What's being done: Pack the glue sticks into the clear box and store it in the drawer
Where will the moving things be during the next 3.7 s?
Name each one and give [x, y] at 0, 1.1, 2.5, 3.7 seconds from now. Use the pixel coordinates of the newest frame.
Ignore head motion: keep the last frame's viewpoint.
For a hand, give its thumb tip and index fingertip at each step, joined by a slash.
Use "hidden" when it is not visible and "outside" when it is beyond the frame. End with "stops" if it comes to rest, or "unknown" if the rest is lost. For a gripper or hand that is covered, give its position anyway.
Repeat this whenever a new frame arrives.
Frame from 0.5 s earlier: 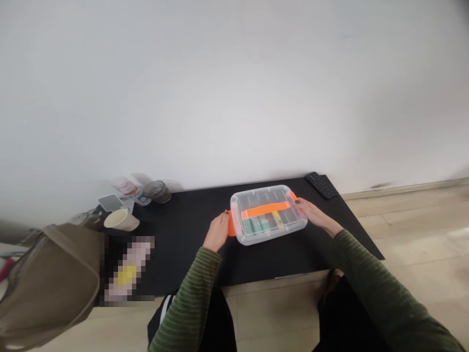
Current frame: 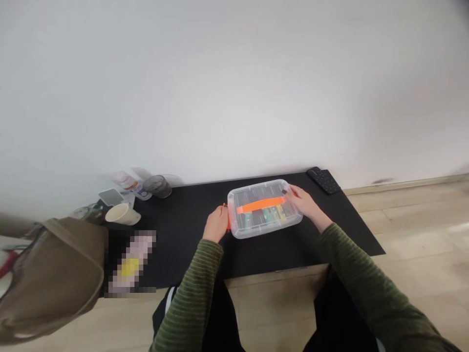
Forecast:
clear plastic box with orange latches: [264, 213] [253, 208] [244, 209] [239, 211]
clear lid with orange handle: [263, 205] [308, 189] [312, 197] [312, 197]
yellow glue stick: [281, 212] [281, 212] hidden [299, 210]
green and white glue stick: hidden [261, 211] hidden [295, 217]
green and white glue stick: hidden [254, 213] [235, 220] [235, 222]
green and white glue stick: hidden [240, 216] [227, 224] [229, 226]
left hand: [225, 209]/[229, 218] [242, 217]/[238, 207] [255, 228]/[245, 234] [280, 233]/[273, 233]
right hand: [288, 193]/[284, 187] [323, 202]/[324, 197] unknown

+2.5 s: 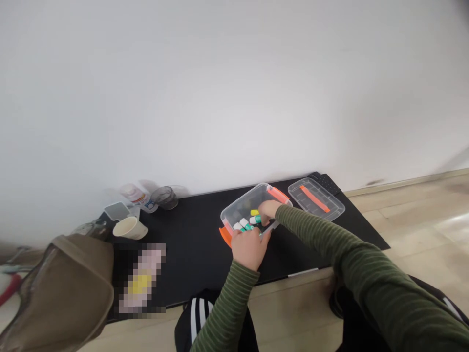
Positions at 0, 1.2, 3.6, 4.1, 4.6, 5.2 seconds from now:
green and white glue stick: [247, 225] [247, 226] [286, 214] [296, 239] [300, 228] [301, 209]
green and white glue stick: [240, 229] [241, 230] [281, 227] [296, 249] [301, 238] [297, 215]
yellow glue stick cap: hidden [292, 233] hidden [303, 228] stops
left hand: [268, 230]/[258, 238] [291, 234]/[284, 235] [284, 228]/[291, 233] [292, 237]/[286, 233] [286, 232]/[283, 230] [288, 242]/[282, 235]

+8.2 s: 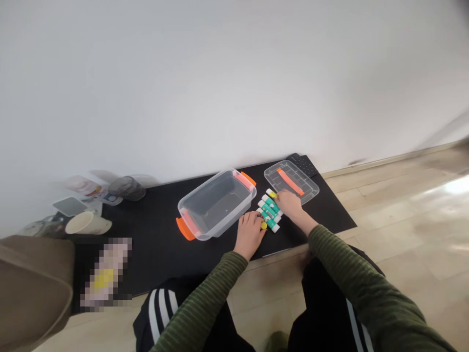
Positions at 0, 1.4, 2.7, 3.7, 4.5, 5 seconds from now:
yellow glue stick: [273, 196] [273, 223] [281, 200] [276, 202] stops
yellow glue stick cap: [264, 225] [258, 218] [276, 196] [272, 198] stops
white glue stick cap: [259, 212] [259, 212] [259, 212] [259, 212] [248, 223] [250, 221]
left hand: [264, 229]/[264, 225] [260, 220]/[259, 215] [250, 226]/[254, 214] [246, 228]/[246, 224] [250, 228]/[248, 224] [255, 224]/[251, 216]
right hand: [276, 198]/[277, 200] [276, 227]/[269, 219] [283, 203]/[283, 200] [279, 205]/[276, 203] [274, 211]/[278, 209] [276, 211]/[274, 207]

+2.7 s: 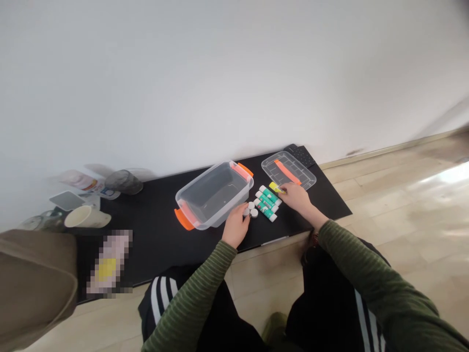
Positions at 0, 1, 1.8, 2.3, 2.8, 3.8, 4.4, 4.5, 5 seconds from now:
green and white glue stick: [270, 196] [270, 196] [266, 194] [265, 193] [267, 209] [271, 214] [266, 214] [266, 209] [269, 197]
white glue stick cap: [251, 205] [251, 205] [246, 211] [249, 209] [250, 204] [256, 210] [253, 206] [254, 203] [263, 192]
left hand: [248, 216]/[251, 205] [244, 218]/[244, 215] [248, 218]/[245, 214] [252, 214]/[248, 207] [248, 205]/[251, 204] [256, 211]/[258, 207] [255, 211]/[254, 200] [253, 211]/[252, 200] [251, 218]/[250, 209]
right hand: [280, 193]/[280, 191] [276, 195]/[273, 194] [272, 201]/[275, 200] [272, 201]/[271, 197] [275, 217]/[271, 211] [278, 219]/[272, 212] [271, 219]/[269, 216] [272, 214]/[269, 212] [276, 204]/[278, 202]

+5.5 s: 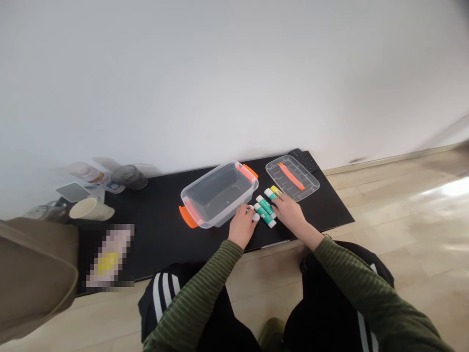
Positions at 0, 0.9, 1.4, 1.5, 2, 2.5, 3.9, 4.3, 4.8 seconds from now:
green and white glue stick: [267, 207] [269, 202] [272, 211] [272, 210] [274, 213] [273, 215] [268, 200] [271, 203] [271, 203]
white glue stick cap: [256, 217] [256, 207] [256, 205] [257, 205] [258, 207] [261, 209] [263, 195] stops
left hand: [255, 221]/[255, 216] [255, 208]/[253, 208] [253, 205]/[254, 202] [252, 206]/[253, 201] [255, 208]/[257, 204] [259, 210]/[260, 205] [250, 218]/[252, 213] [255, 209]/[252, 208] [249, 204]/[252, 204]
right hand: [273, 206]/[273, 204] [277, 211]/[276, 207] [277, 218]/[274, 212] [278, 217]/[274, 209] [277, 218]/[273, 211] [277, 223]/[273, 218] [267, 213]/[269, 209] [264, 223]/[269, 219] [269, 219]/[270, 214]

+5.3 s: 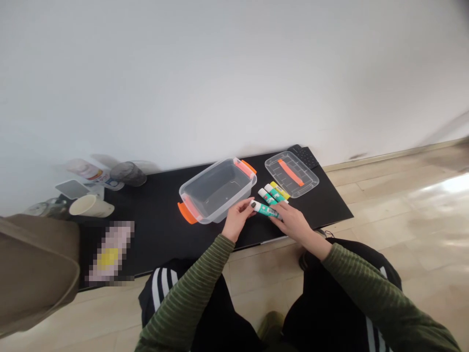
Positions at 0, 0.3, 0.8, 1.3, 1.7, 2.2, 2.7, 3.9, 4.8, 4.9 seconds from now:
clear plastic box with orange latches: [218, 191] [218, 191] [218, 191] [220, 190] [228, 204] [232, 208] stops
green and white glue stick: [269, 198] [269, 198] [269, 198] [269, 198] [269, 198] [269, 198] [269, 198] [273, 196] [231, 198] [222, 210]
green and white glue stick: [267, 210] [268, 211] [265, 213] [255, 212] [228, 220] [184, 244] [188, 254] [192, 257] stops
white glue stick cap: [262, 193] [262, 193] [262, 193] [262, 193] hidden hidden hidden hidden [220, 194] [212, 207]
white glue stick cap: [256, 205] [257, 206] [256, 201] [256, 195] [244, 189] [206, 214] [210, 222] stops
left hand: [255, 205]/[255, 199] [257, 207]/[257, 200] [261, 218]/[259, 201] [193, 195]/[186, 184] [199, 215]/[193, 198] [202, 221]/[193, 204] stops
right hand: [272, 217]/[269, 210] [272, 219]/[268, 211] [266, 221]/[263, 217] [266, 213]/[263, 212] [258, 210]/[256, 201] [221, 226]/[228, 220] [225, 241]/[224, 231] [270, 204]/[273, 200] [237, 206]/[237, 201] [228, 215]/[230, 211]

